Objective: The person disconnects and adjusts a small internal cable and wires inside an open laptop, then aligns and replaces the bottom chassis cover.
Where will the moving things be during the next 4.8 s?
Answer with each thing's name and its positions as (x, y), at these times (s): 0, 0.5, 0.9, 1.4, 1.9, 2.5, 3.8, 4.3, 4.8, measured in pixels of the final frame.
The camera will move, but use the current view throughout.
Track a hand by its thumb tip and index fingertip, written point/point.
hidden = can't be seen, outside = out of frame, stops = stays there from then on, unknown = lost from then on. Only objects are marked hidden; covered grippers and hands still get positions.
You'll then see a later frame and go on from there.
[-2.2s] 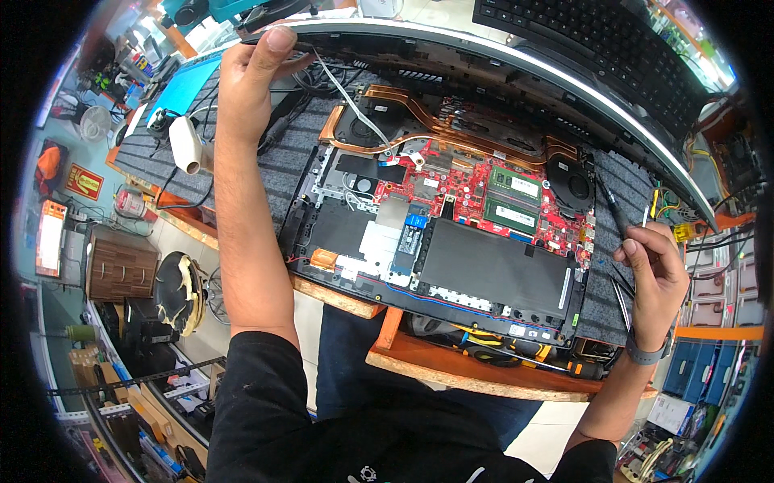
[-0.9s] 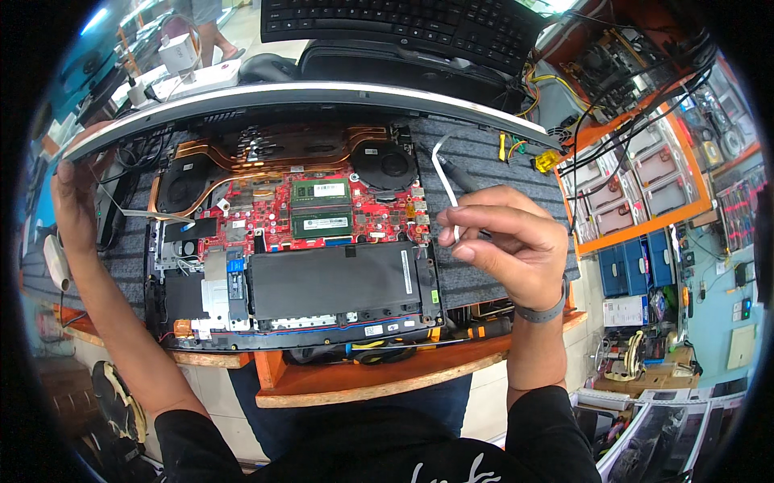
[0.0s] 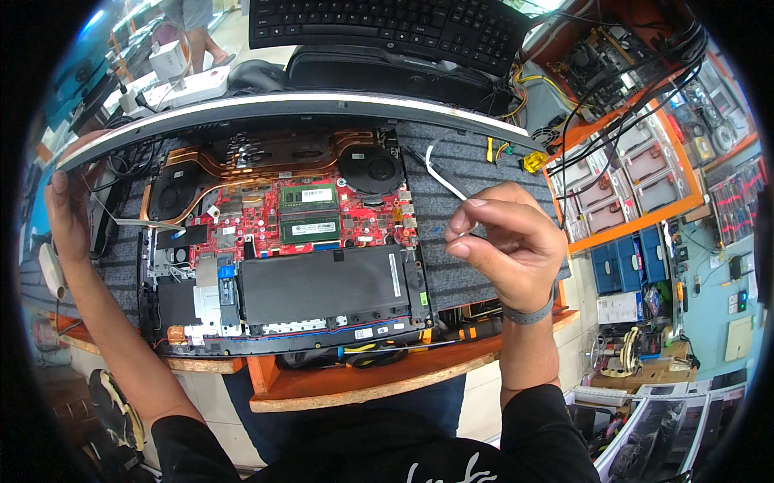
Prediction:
short white ribbon cable: (452, 191) (513, 214) (499, 198) (487, 186) (503, 207) (488, 197) (499, 198) (492, 196) (470, 204)
right hand: (457, 245)/(468, 202) (479, 256)/(526, 259) (471, 237)/(477, 222) (468, 228)/(450, 214) (472, 223)/(452, 201) (469, 241)/(451, 197) (488, 259)/(467, 246) (486, 270)/(471, 251) (475, 265)/(462, 224)

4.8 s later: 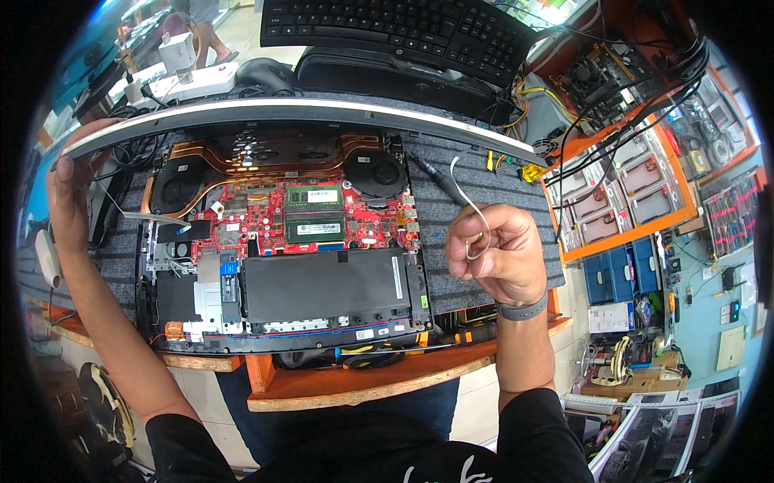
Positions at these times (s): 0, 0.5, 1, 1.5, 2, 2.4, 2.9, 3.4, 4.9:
short white ribbon cable: (476, 210) (475, 210) (480, 202) (473, 210) (476, 211) (469, 210) (467, 206) (468, 208) (462, 203)
right hand: (479, 268)/(468, 229) (475, 262)/(466, 233) (486, 250)/(472, 233) (470, 266)/(471, 232) (461, 271)/(463, 233) (471, 266)/(469, 237) (473, 256)/(466, 232) (462, 260)/(462, 227) (471, 250)/(457, 182)

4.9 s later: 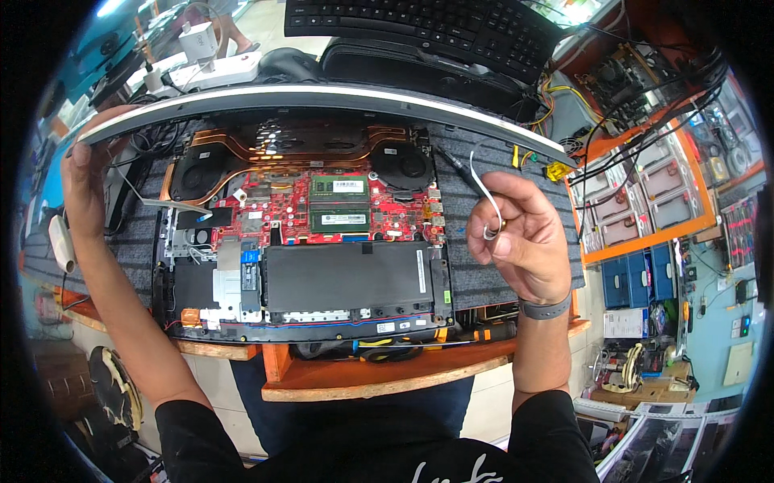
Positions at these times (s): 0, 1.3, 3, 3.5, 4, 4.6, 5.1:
short white ribbon cable: (491, 199) (483, 208) (484, 209) (457, 176) (437, 153) (437, 153) (431, 173)
right hand: (498, 247)/(486, 178) (487, 260)/(482, 182) (480, 255)/(479, 178) (504, 234)/(492, 186) (496, 189)/(493, 170) (459, 192)/(452, 165) (432, 195)/(429, 183)

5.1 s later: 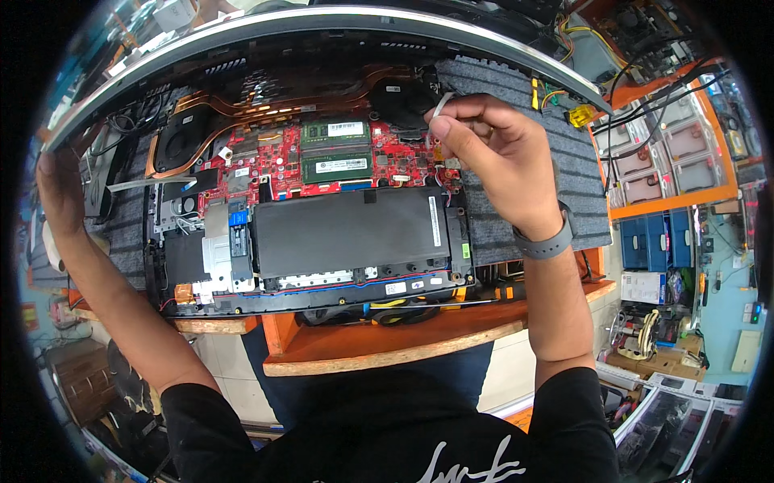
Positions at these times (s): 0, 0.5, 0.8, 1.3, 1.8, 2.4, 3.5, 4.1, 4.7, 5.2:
black laptop bottom cover: (319, 43) (326, 75) (329, 104) (348, 118) (350, 140) (351, 104) (344, 86) (349, 104) (347, 129) (346, 126)
short white ribbon cable: (440, 106) (428, 144) hidden hidden hidden (447, 196) (444, 204) (427, 194) hidden hidden
left hand: (45, 161)/(73, 113) (56, 190)/(95, 122) (72, 230)/(102, 141) (67, 251)/(97, 144) (87, 248)/(107, 153) (61, 242)/(98, 136) (58, 225)/(94, 132) (66, 244)/(98, 141) (72, 255)/(102, 148) (78, 242)/(105, 148)
right hand: (443, 130)/(439, 117) (441, 152)/(439, 139) (444, 179)/(443, 160) (468, 187)/(458, 172) (467, 191)/(463, 181) (463, 173)/(456, 179) (452, 171)/(449, 165) (462, 187)/(451, 169) (489, 185)/(481, 175) (495, 185)/(486, 170)

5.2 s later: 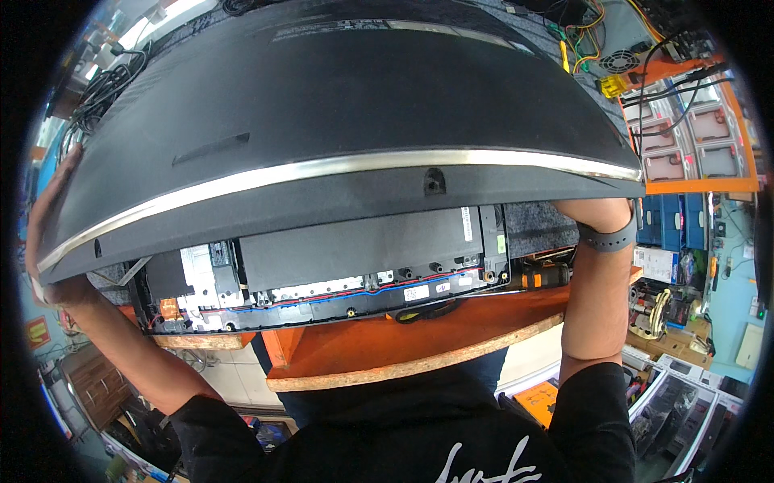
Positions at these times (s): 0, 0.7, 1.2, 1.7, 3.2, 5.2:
left hand: (48, 281)/(67, 161) (55, 278)/(65, 164) (69, 286)/(73, 174) (79, 286)/(76, 177) (79, 285)/(75, 175) (40, 277)/(58, 154)
right hand: (533, 162)/(524, 144) (525, 159)/(518, 132) (511, 168)/(506, 146) (505, 168)/(498, 149) (524, 170)/(518, 144) (515, 164)/(506, 147)

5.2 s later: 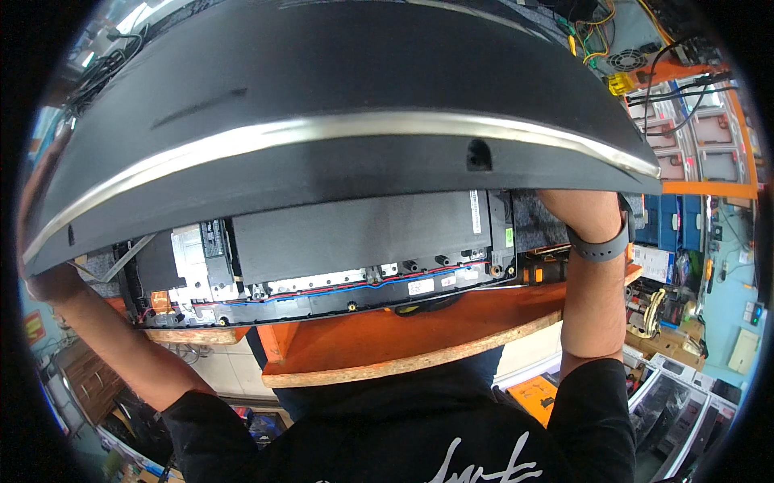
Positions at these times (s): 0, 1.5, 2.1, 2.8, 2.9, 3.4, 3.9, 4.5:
black laptop bottom cover: (353, 65) (217, 11) (189, 9) (202, 11) (210, 13) (313, 17) (327, 44) (233, 57)
right hand: (522, 156)/(513, 138) (649, 44)/(586, 9) (648, 43)/(576, 8) (601, 23)/outside (603, 23)/outside (556, 102)/(542, 85) (492, 138)/(485, 108) (502, 142)/(498, 119)

